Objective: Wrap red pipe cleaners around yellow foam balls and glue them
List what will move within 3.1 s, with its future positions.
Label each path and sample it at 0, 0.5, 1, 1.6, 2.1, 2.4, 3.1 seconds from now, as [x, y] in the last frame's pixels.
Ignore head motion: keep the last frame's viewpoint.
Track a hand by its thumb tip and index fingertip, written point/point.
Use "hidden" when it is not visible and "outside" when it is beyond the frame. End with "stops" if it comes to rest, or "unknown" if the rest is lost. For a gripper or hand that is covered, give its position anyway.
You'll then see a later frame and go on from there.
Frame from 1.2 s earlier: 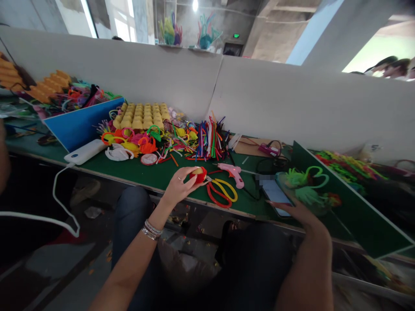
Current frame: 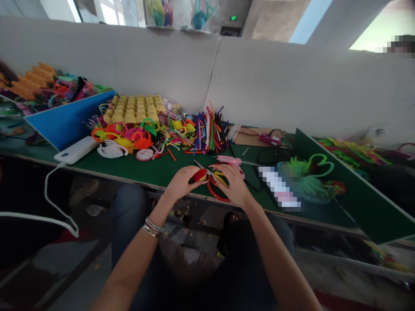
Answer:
left hand: [205, 183]/[202, 171] [206, 185]/[204, 175] [205, 186]/[206, 175] [203, 180]/[200, 168] [202, 176]/[200, 163] [203, 169]/[203, 167] [193, 164]/[194, 165]
right hand: [215, 177]/[210, 168] [215, 177]/[209, 171] [213, 179]/[208, 174] [212, 177]/[207, 171] [211, 175]/[205, 169] [210, 176]/[205, 168] [206, 183]/[199, 167]

